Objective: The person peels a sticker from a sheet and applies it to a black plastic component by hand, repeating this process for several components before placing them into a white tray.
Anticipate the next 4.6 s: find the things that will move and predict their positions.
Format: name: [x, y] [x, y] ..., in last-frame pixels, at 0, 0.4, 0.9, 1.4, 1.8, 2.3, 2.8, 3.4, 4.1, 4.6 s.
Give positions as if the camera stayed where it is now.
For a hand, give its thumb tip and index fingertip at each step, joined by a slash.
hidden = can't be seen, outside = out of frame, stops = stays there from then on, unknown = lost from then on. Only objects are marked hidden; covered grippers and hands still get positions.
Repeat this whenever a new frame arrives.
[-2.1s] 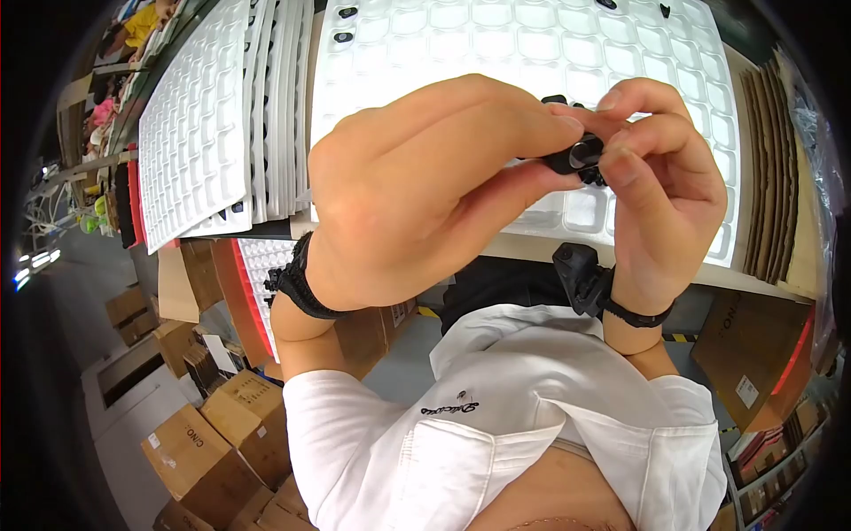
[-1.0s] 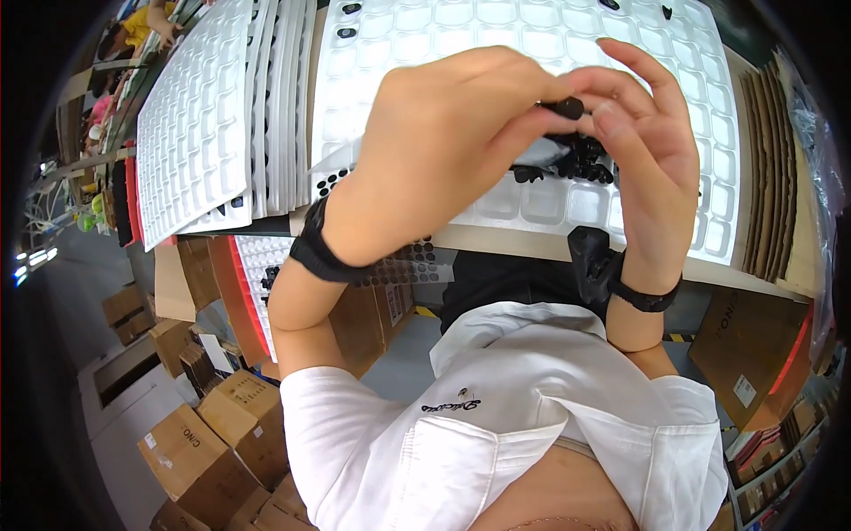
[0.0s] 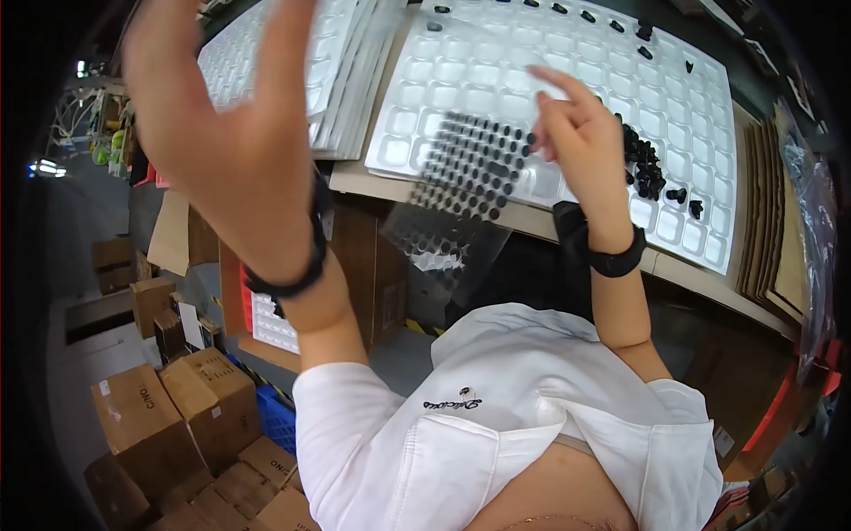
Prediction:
sheet of black round stickers: [461, 196] [488, 172] [459, 270] [491, 249] [496, 237] [490, 224] [488, 213] [492, 174] [536, 7] [554, 18]
clear plastic film: [459, 40] [452, 70] hidden hidden hidden hidden hidden hidden hidden hidden
left hand: outside [493, 193]/[469, 132] [402, 227]/[388, 211] [449, 210]/[440, 209] [440, 185]/[439, 185] [445, 168]/[443, 171] [451, 159]/[452, 164] [465, 85]/[470, 94] outside outside
right hand: [536, 106]/[531, 77] [499, 152]/[554, 48] [487, 252]/[478, 223] [500, 229]/[503, 208] [497, 197]/[502, 181] [485, 174]/[489, 147] [473, 164]/[494, 86] [561, 138]/[614, 60] [701, 104]/[730, 80] [693, 80]/[718, 61]

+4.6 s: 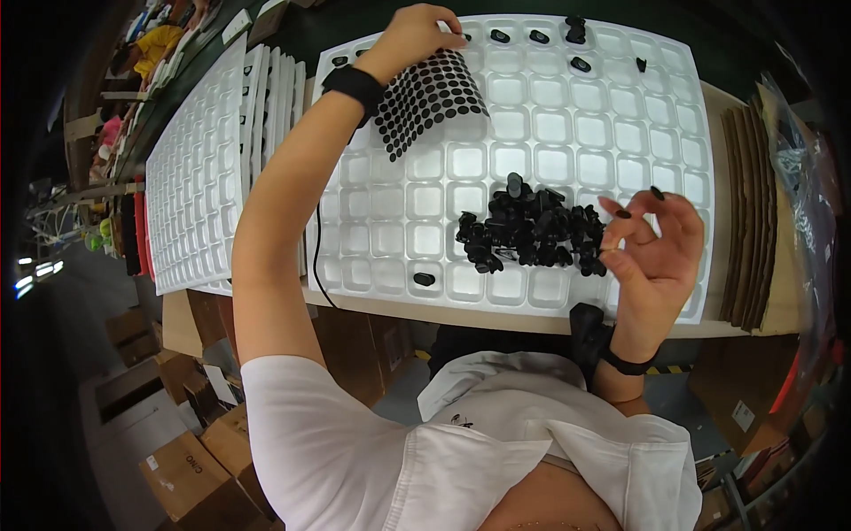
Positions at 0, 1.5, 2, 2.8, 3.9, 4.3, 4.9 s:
sheet of black round stickers: [429, 104] [506, 319] [511, 223] [531, 230] [539, 315] [535, 324] [548, 314]
black plastic component: [464, 37] [551, 215] [581, 183] hidden hidden hidden hidden
black plastic component: [500, 36] [500, 36] [500, 36] [544, 102] [561, 196] [564, 193] [556, 192]
left hand: [460, 39]/[457, 32] [536, 235]/[544, 218] [564, 117]/[569, 90] [590, 128]/[605, 98] [558, 234]/[568, 213] [558, 229]/[570, 213] [573, 224]/[583, 211]
right hand: [602, 253]/[666, 191] [606, 261]/[723, 157] [690, 180]/[728, 148] [680, 187]/[725, 146] [607, 247]/[684, 192] [606, 216]/[651, 139] [602, 221]/[641, 154]

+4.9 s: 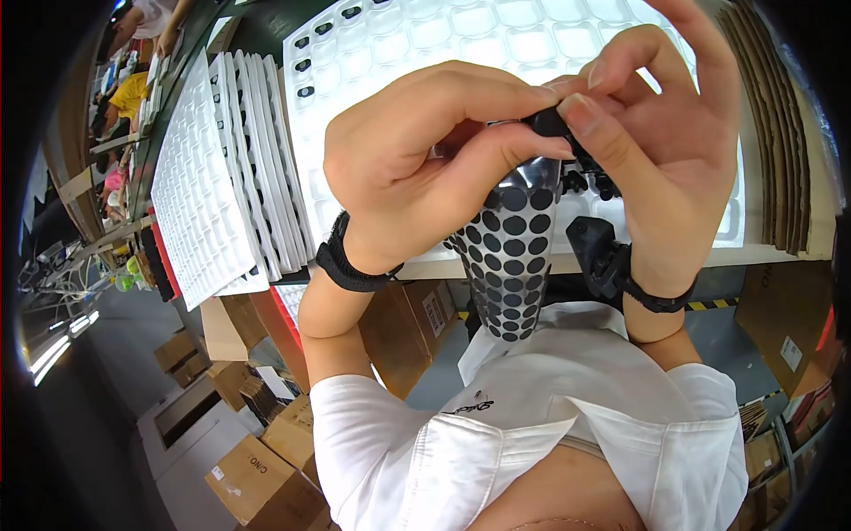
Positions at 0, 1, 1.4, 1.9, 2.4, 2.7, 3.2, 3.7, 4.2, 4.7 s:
sheet of black round stickers: [509, 246] [428, 50] [458, 9] [509, 225] [480, 256] [478, 256] [468, 254] [459, 276] [455, 285] [447, 285]
black plastic component: outside outside outside [590, 93] [555, 116] [547, 118] [538, 116] [513, 140] [516, 163] [499, 152]
left hand: [518, 120]/[521, 97] outside outside [548, 106]/[565, 55] [509, 128]/[526, 80] [501, 132]/[512, 98] [482, 130]/[491, 97] [475, 153]/[483, 112] [477, 169]/[482, 138] [468, 161]/[460, 136]
right hand: [545, 98]/[593, 21] [698, 43]/[680, 29] [660, 37]/[658, 35] [629, 99]/[632, 92] [585, 121]/[594, 108] [565, 142]/[582, 121] [610, 103]/[583, 45] [555, 147]/[545, 120] [538, 167]/[550, 146] [525, 149]/[530, 138]

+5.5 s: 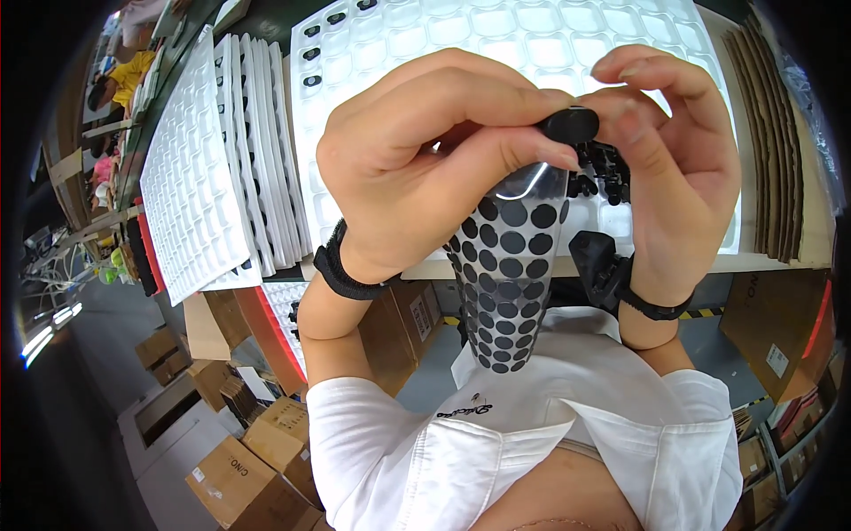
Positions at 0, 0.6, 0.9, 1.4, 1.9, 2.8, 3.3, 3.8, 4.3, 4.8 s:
sheet of black round stickers: [505, 265] [504, 256] [546, 247] [557, 121] [556, 20] [635, 288] [591, 333] [567, 330] [486, 364] [382, 418]
black plastic component: [569, 126] [541, 105] [594, 85] hidden hidden hidden hidden hidden hidden hidden
black plastic component: hidden outside outside outside outside [673, 135] [664, 140] [647, 121] [570, 101] hidden
left hand: [531, 131]/[533, 106] [488, 117]/[500, 91] [553, 95]/[565, 51] [638, 43]/[638, 30] outside [667, 139]/[708, 109] [650, 160]/[701, 136] [654, 153]/[684, 130] [598, 144]/[600, 100] [356, 281]/[339, 241]
right hand: [603, 110]/[609, 76] [556, 178]/[559, 154] [599, 174]/[600, 164] [781, 122]/[769, 112] [769, 98]/[761, 98] [752, 158]/[754, 160] [728, 174]/[741, 173] [725, 162]/[753, 78] [683, 70]/outside outside

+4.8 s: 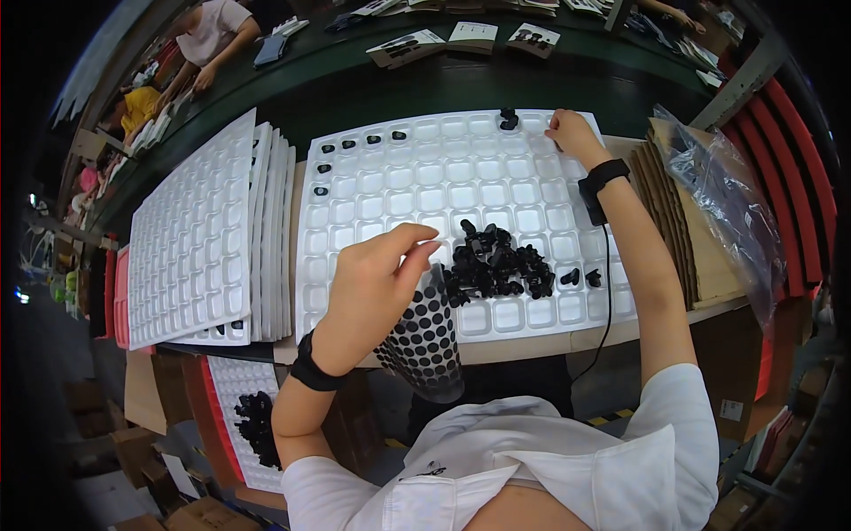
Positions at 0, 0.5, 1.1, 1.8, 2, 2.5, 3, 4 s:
sheet of black round stickers: [423, 339] [399, 382] [408, 396] [395, 375] [393, 365] [423, 363] [419, 376] [418, 376]
black plastic component: [551, 126] [553, 169] [498, 260] [385, 261] [366, 267] [411, 303] [409, 287] [408, 282]
left hand: [435, 251]/[432, 235] [397, 300]/[398, 295] [416, 326]/[418, 306] [372, 306]/[352, 300] [361, 305]/[338, 303] [385, 336]/[377, 326] [390, 320]/[385, 314] [388, 320]/[378, 315]
right hand: [546, 134]/[555, 127] [547, 180]/[534, 165] [471, 286]/[461, 262] [438, 359]/[433, 326] [427, 367]/[423, 340] [449, 328]/[455, 317] [431, 363]/[432, 352] [435, 360]/[435, 333]

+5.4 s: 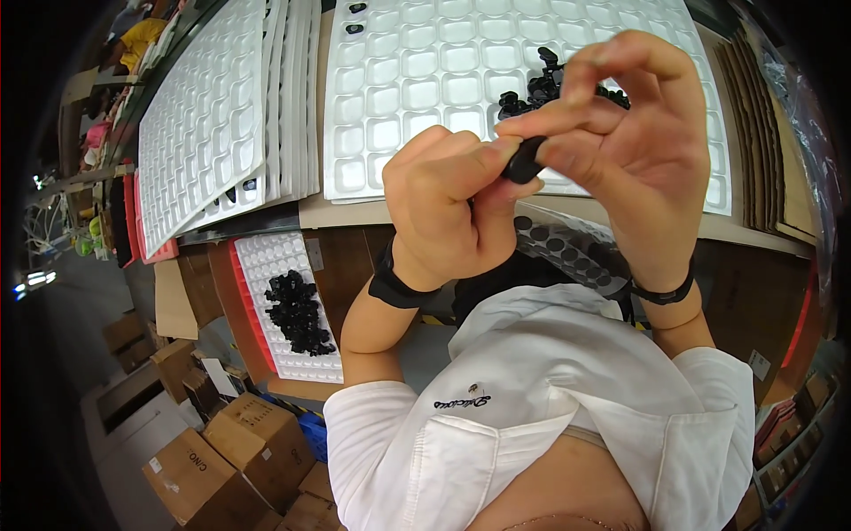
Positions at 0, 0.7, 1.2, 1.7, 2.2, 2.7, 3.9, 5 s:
sheet of black round stickers: [558, 250] [573, 163] outside outside [637, 42] [612, 57] [584, 59] [508, 42]
black plastic component: [525, 159] [585, 26] hidden hidden hidden hidden hidden hidden
black plastic component: outside outside outside outside [567, 41] [572, 52] hidden hidden
left hand: [517, 162]/[511, 143] [561, 47]/[568, 8] outside outside outside [602, 11]/outside outside outside
right hand: [556, 130]/[585, 66] [653, 48]/[642, 7] [722, 53]/[718, 36] [724, 37]/[721, 28] outside [635, 7]/[637, 2] [602, 96]/[610, 72] [575, 69]/[589, 41]

